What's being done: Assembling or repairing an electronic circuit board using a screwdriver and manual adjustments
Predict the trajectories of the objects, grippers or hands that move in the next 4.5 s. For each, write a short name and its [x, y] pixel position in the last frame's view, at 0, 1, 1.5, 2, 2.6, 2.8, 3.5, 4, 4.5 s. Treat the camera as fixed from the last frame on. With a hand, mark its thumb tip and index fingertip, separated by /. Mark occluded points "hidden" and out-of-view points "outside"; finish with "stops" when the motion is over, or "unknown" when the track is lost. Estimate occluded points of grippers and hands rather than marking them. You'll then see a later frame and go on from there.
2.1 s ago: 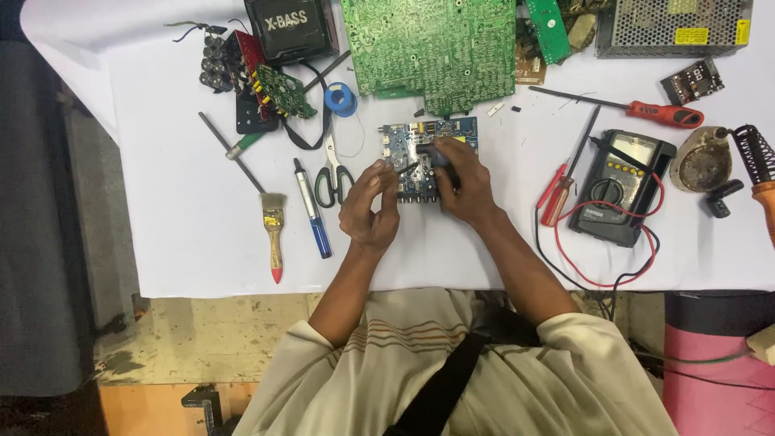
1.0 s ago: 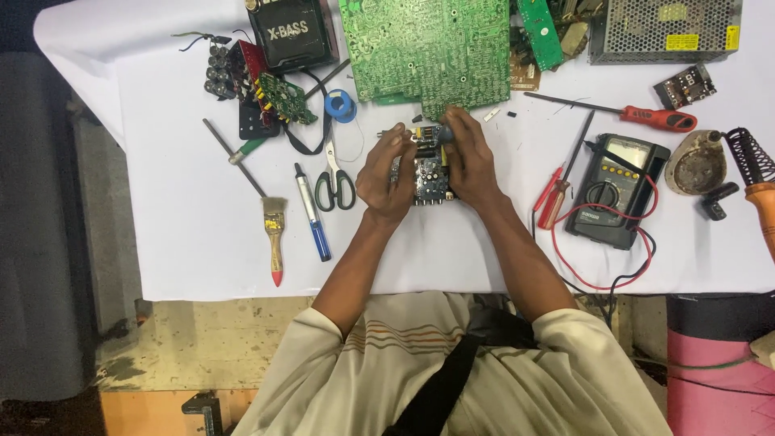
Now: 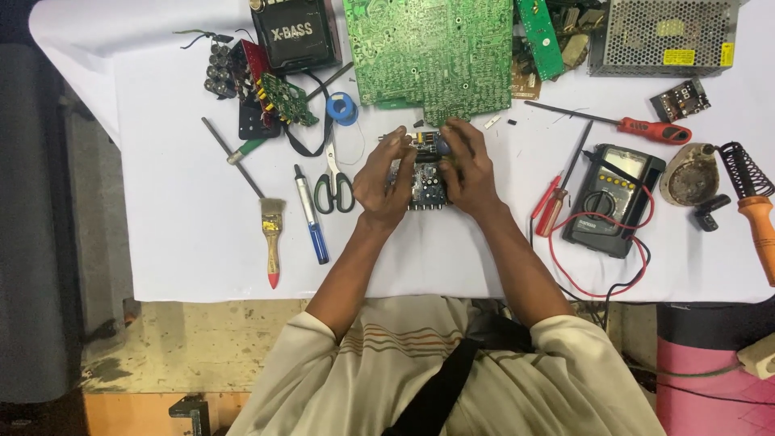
left hand: [408, 151]/[400, 141] [417, 152]/[403, 145] [419, 151]/[412, 142] [416, 152]/[408, 145] [411, 152]/[402, 145] [409, 153]/[400, 145] [391, 154]/[378, 144] [395, 153]/[381, 145] [394, 155]/[382, 149]
right hand: [441, 160]/[442, 126] [441, 158]/[443, 133] [451, 150]/[446, 122] [452, 150]/[455, 128] [449, 150]/[448, 125] [443, 153]/[447, 130] [429, 141]/[428, 116] [429, 143]/[427, 120] [426, 149]/[425, 123]

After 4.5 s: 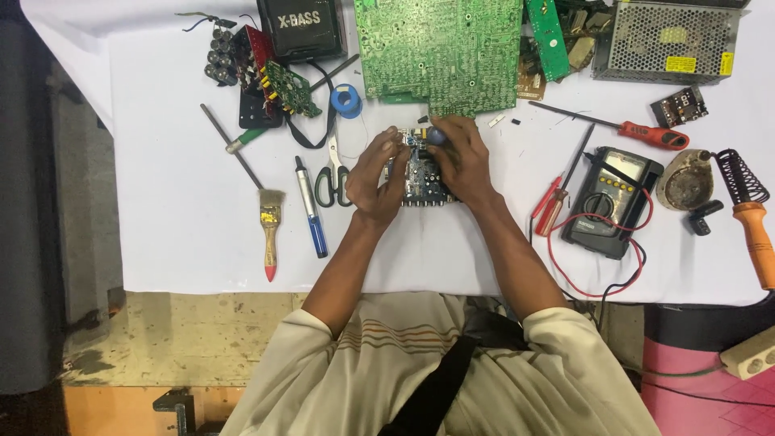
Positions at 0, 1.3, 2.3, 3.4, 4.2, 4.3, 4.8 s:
blue-handled screwdriver: [435, 136] [433, 130] [433, 137] [435, 135] [471, 135] [469, 137] [468, 151]
left hand: [402, 149]/[392, 142] [400, 146]/[387, 138] [403, 146]/[390, 138] [407, 146]/[394, 137] [422, 159]/[409, 153] [424, 159]/[412, 151] [425, 167]/[412, 162]
right hand: [431, 145]/[432, 118] [434, 140]/[429, 112] [430, 143]/[430, 116] [432, 142]/[432, 116] [467, 142]/[478, 119] [463, 145]/[476, 123] [457, 158]/[474, 133]

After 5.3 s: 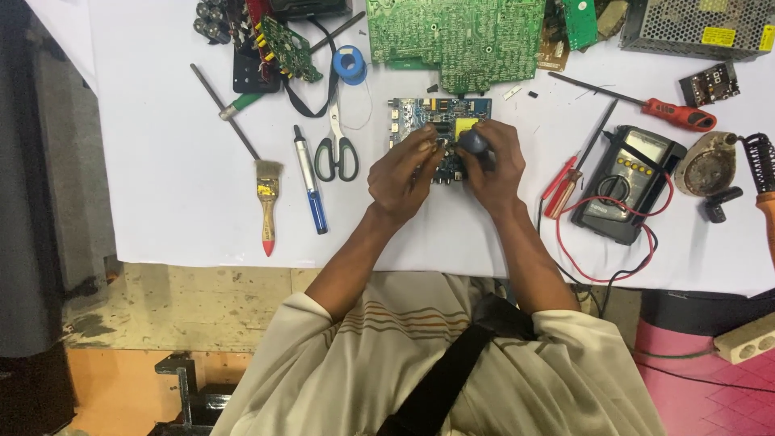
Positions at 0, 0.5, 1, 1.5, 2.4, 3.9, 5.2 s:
blue-handled screwdriver: [471, 143] [465, 143] [468, 139] [471, 144] [479, 146] [488, 141] [481, 149]
small thin screwdriver with yellowish handle: [429, 147] [430, 147] [428, 151] [429, 152] [424, 161] [438, 167] [437, 169]
left hand: [439, 148]/[429, 146] [440, 152]/[431, 147] [436, 157]/[425, 152] [434, 157]/[424, 153] [435, 166]/[422, 161] [449, 171]/[442, 169] [452, 173]/[442, 173]
right hand: [463, 145]/[478, 125] [459, 149]/[469, 128] [470, 152]/[472, 117] [469, 151]/[476, 125] [479, 159]/[492, 124] [480, 150]/[497, 124] [476, 152]/[490, 129]

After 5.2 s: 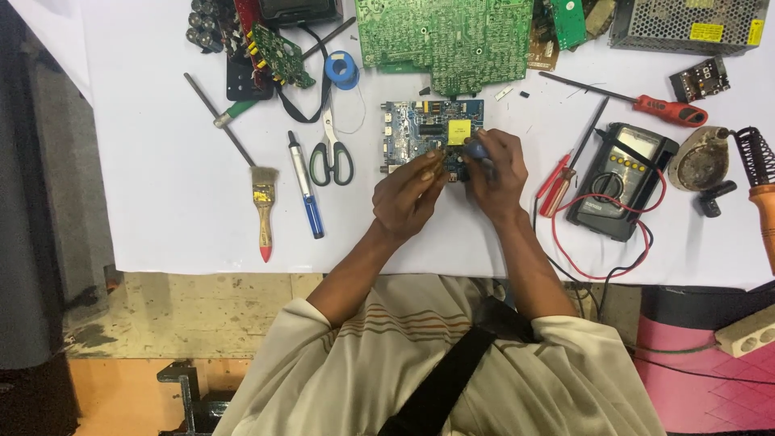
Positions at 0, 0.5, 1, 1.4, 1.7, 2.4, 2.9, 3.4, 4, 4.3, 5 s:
blue-handled screwdriver: [473, 149] [481, 146] [443, 134] [438, 135] [435, 138] [435, 135] [438, 131] [426, 133] [423, 134] [422, 134] [429, 131]
small thin screwdriver with yellowish handle: [429, 171] [409, 170] [404, 152] [404, 146] stops
left hand: [444, 173]/[434, 175] [422, 171]/[409, 171] [409, 158]/[394, 156] [411, 151]/[399, 149] [411, 148]/[398, 145] stops
right hand: [469, 153]/[481, 129] [471, 152]/[494, 124] [437, 138]/[442, 113] [434, 141]/[438, 117] [435, 143]/[436, 125] [437, 142]/[435, 123] [432, 137]/[437, 116] [424, 139]/[418, 114] [422, 139]/[420, 116] [423, 138]/[420, 118] [426, 141]/[426, 112]

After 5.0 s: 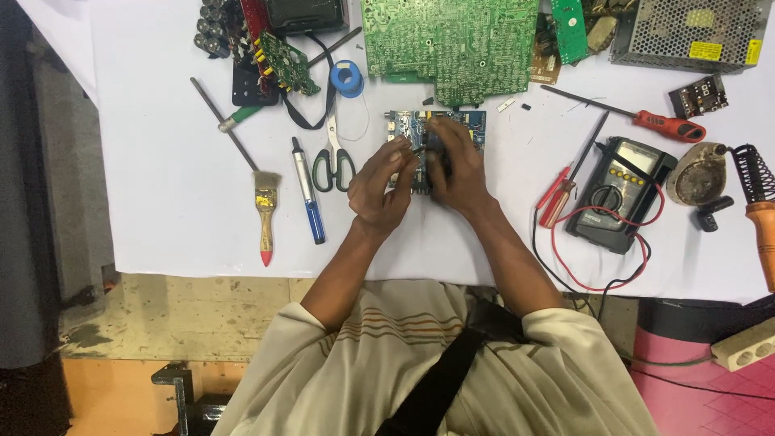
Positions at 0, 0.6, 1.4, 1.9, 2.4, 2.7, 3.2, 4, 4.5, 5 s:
left hand: [412, 160]/[399, 154] [413, 159]/[399, 155] [399, 148]/[389, 134] [405, 148]/[398, 128] [403, 144]/[398, 127] [410, 146]/[401, 129] [410, 148]/[405, 129] [414, 149]/[406, 136] [410, 153]/[401, 143] [402, 157]/[391, 146]

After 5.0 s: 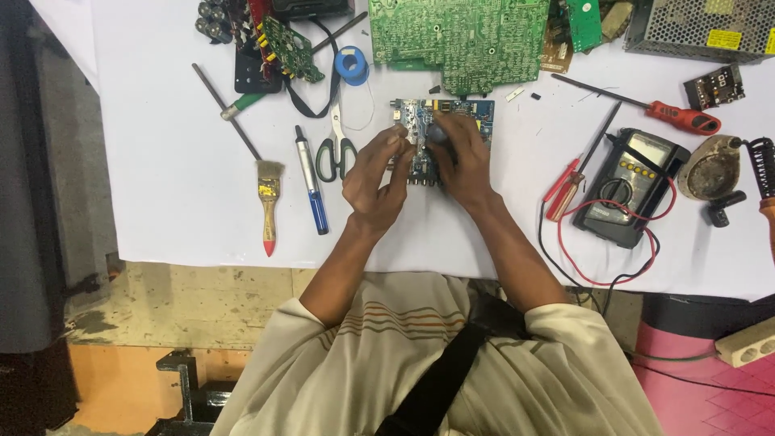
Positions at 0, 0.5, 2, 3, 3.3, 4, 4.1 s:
right hand: [433, 139]/[434, 112] [432, 144]/[432, 115] [435, 151]/[434, 124] [430, 151]/[429, 131] [447, 148]/[444, 120] [430, 141]/[429, 118] [429, 145]/[430, 123]

